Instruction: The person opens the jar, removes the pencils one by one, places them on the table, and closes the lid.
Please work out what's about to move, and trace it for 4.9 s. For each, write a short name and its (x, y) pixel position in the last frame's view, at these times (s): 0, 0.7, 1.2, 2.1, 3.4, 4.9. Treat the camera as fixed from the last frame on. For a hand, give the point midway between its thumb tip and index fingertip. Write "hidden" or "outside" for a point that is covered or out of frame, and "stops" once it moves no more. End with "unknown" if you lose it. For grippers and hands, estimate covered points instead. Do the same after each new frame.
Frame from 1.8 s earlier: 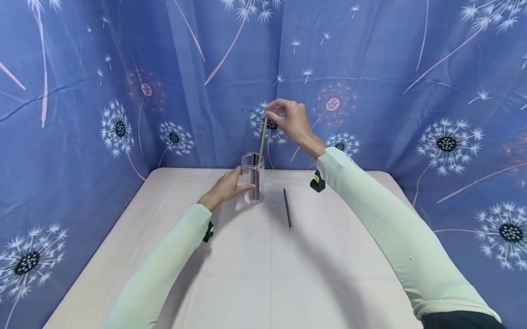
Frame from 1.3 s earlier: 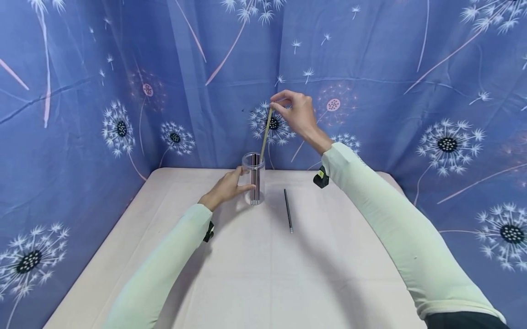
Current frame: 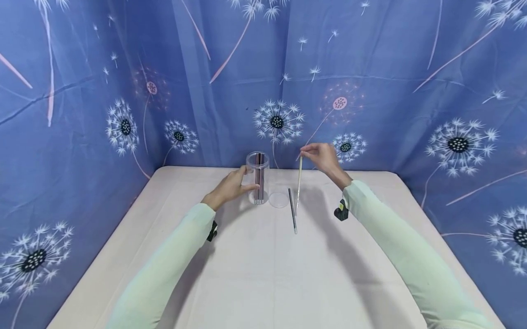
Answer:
yellow striped pencil: (299, 186) (297, 200) (293, 209) stops
right hand: (304, 152) (301, 173) (294, 182) (292, 187) (295, 179) (261, 152)

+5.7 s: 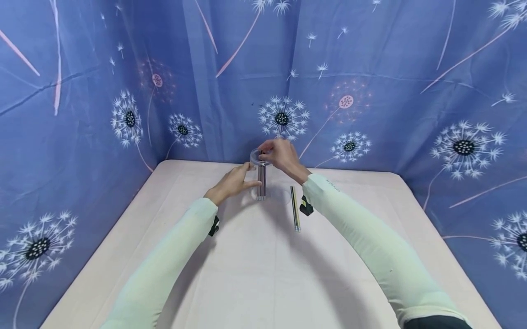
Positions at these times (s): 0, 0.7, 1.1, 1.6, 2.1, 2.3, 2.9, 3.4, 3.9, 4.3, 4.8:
dark green pencil: hidden (264, 175) (264, 173) (264, 163) (269, 154) (271, 148) (277, 137) (282, 128) (294, 141) (299, 165) (307, 183)
right hand: (261, 154) (262, 153) (265, 147) (269, 136) (274, 125) (276, 120) (286, 105) (290, 94) (297, 109) (303, 133) (308, 154)

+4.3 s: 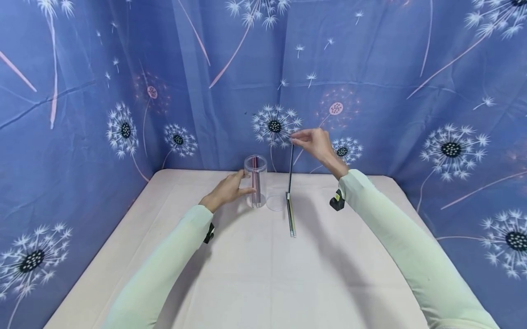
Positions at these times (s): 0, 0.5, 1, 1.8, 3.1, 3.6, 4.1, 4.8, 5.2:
dark green pencil: (291, 170) (299, 188) (297, 200) (294, 212) stops
right hand: (295, 139) (301, 160) (300, 171) (294, 186) (292, 192) (290, 176) (282, 158) (261, 154) (254, 160)

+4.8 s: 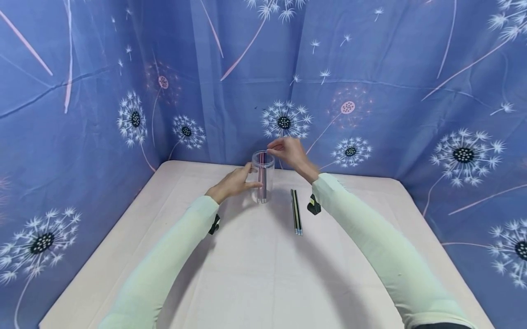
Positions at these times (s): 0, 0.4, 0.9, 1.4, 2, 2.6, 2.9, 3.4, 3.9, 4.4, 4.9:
red striped pencil: hidden hidden hidden (264, 176) (265, 168) (270, 153) (273, 143) (285, 132) (302, 142) (312, 170) (310, 195)
right hand: (270, 151) (263, 156) (264, 157) (264, 156) (268, 142) (275, 124) (279, 113) (293, 98) (308, 108) (315, 140) (313, 165)

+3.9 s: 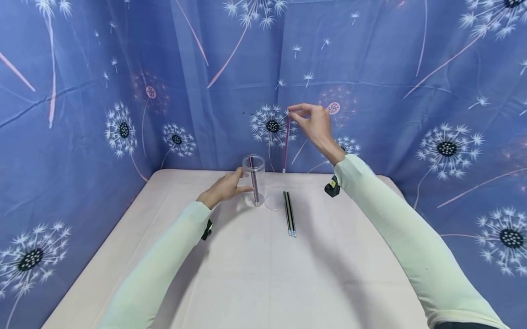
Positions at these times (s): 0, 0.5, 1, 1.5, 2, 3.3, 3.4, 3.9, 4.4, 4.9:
red striped pencil: (287, 143) (299, 171) (300, 196) (294, 207) (293, 214) stops
right hand: (293, 111) (302, 142) (302, 166) (297, 180) (292, 190) (289, 181) (287, 177) (278, 162) (265, 152) (253, 157)

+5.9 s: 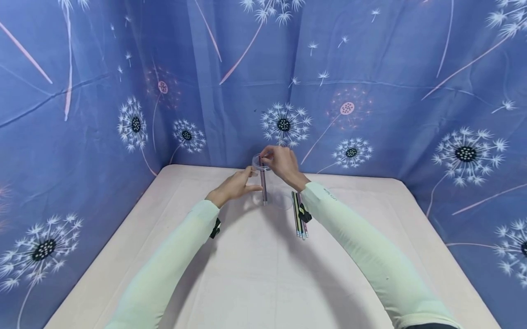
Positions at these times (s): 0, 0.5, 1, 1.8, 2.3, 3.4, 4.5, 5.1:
dark blue pencil: (263, 181) (264, 180) (266, 170) (273, 151) (279, 142) (302, 161) (309, 205) (306, 214)
right hand: (263, 158) (265, 156) (270, 145) (280, 124) (290, 113) (311, 132) (312, 179) (306, 189)

